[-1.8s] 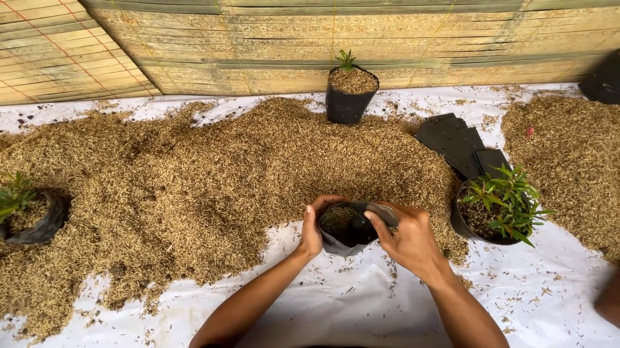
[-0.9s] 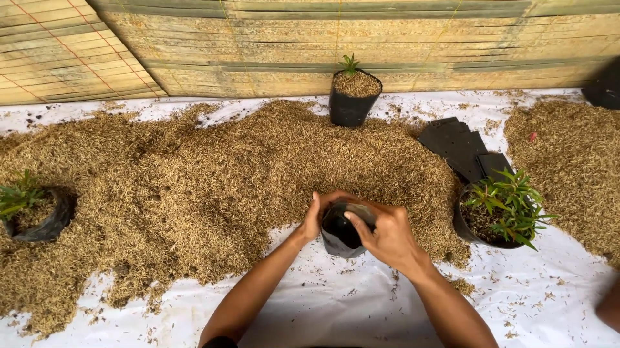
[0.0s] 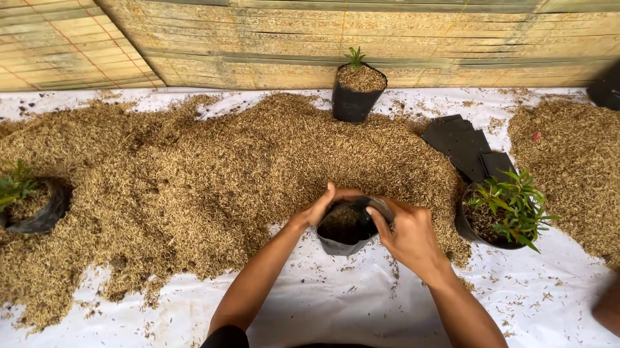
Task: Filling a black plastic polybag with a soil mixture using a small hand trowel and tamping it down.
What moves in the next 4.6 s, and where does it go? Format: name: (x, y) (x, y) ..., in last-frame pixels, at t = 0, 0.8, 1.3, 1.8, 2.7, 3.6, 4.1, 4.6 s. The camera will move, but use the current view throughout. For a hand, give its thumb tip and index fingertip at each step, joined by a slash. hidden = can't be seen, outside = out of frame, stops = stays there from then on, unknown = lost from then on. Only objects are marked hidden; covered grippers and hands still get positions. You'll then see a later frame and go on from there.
small dark hand trowel: (376, 210) (367, 205) (356, 210) (350, 218) (411, 161) (380, 168) (353, 182) (356, 182)
left hand: (345, 180)/(382, 195) (328, 185)/(369, 194) (318, 186)/(367, 199) (316, 185)/(366, 199) (321, 186)/(368, 200) (318, 187)/(364, 201) stops
right hand: (371, 210)/(373, 203) (363, 204)/(365, 204) (352, 206)/(349, 204) (346, 218)/(345, 217) (418, 174)/(419, 171) (391, 165)/(392, 163) (367, 181)/(352, 172) (372, 199)/(367, 187)

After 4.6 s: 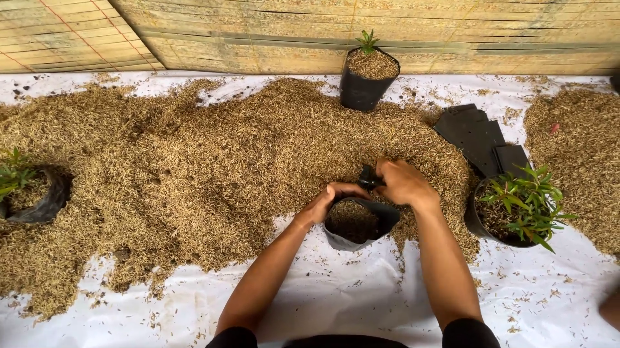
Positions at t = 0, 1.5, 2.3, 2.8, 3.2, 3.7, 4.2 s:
small dark hand trowel: (368, 177) (399, 228) (396, 226) (402, 234) (406, 236) (415, 229) (386, 239)
right hand: (384, 195)/(379, 182) (430, 244)/(433, 234) (423, 242)/(421, 236) (424, 248)/(431, 235) (432, 251)/(438, 235) (446, 238)/(454, 235) (419, 239)/(409, 240)

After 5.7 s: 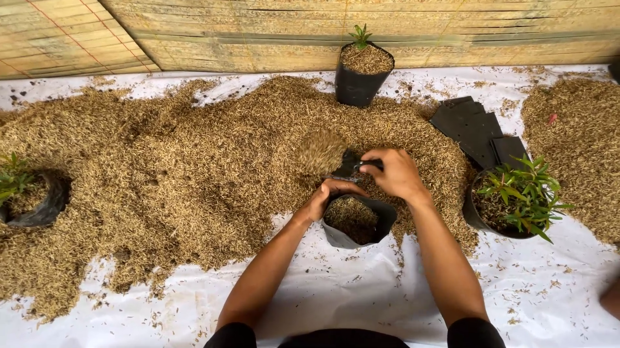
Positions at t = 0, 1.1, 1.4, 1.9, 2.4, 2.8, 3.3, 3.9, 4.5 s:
small dark hand trowel: (343, 162) (385, 212) (403, 189) (427, 172) (374, 218) (360, 224) (362, 209) (380, 215) (372, 210)
left hand: (320, 181)/(366, 194) (352, 179)/(356, 153) (316, 171)/(369, 174) (333, 151)/(352, 172) (329, 182)/(377, 196) (325, 183)/(370, 197) (333, 183)/(369, 193) (350, 171)/(375, 197) (348, 170)/(373, 193)
right hand: (368, 170)/(361, 163) (418, 218)/(414, 208) (441, 189)/(434, 194) (416, 173)/(419, 177) (364, 220)/(357, 217) (350, 219)/(342, 219) (352, 206)/(345, 205) (369, 209)/(366, 207) (361, 204)/(356, 203)

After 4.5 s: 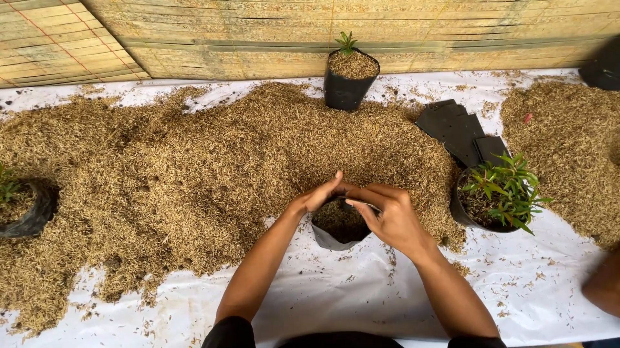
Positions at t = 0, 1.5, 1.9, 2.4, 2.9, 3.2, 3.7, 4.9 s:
small dark hand trowel: (358, 204) (379, 205) (363, 206) (367, 218) (378, 208) (378, 204) (359, 200) (339, 207)
left hand: (336, 169)/(361, 191) (302, 214)/(326, 194) (298, 208)/(334, 196) (297, 205)/(336, 194) (339, 164)/(373, 190) (351, 164)/(376, 191) (340, 162)/(365, 192) (346, 168)/(366, 191)
right hand: (348, 199)/(343, 198) (372, 205)/(372, 205) (354, 204)/(353, 204) (358, 217)/(356, 214) (369, 205)/(367, 201) (369, 202)/(368, 198) (349, 198)/(346, 192) (329, 204)/(325, 202)

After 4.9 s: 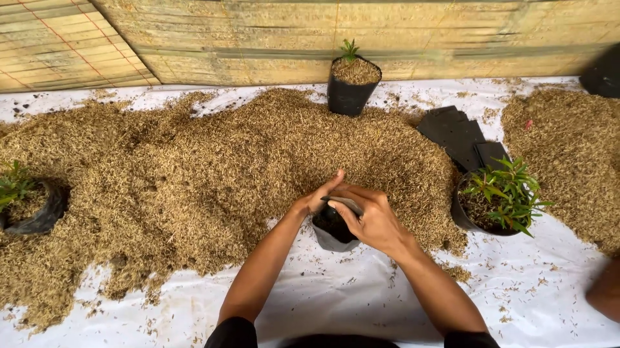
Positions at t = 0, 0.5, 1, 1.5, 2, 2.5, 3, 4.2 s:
small dark hand trowel: (342, 205) (368, 198) (358, 201) (365, 220) (371, 213) (353, 219) (351, 206) (375, 218)
left hand: (349, 169)/(369, 193) (346, 167)/(363, 193) (334, 166)/(365, 194) (333, 173)/(373, 196) (343, 163)/(371, 192) (341, 167)/(378, 195) (343, 170)/(373, 195) (353, 168)/(383, 199)
right hand: (332, 202)/(328, 201) (362, 196)/(358, 193) (351, 200)/(349, 198) (354, 217)/(351, 213) (361, 209)/(358, 205) (342, 219)/(339, 217) (340, 204)/(337, 202) (365, 218)/(362, 217)

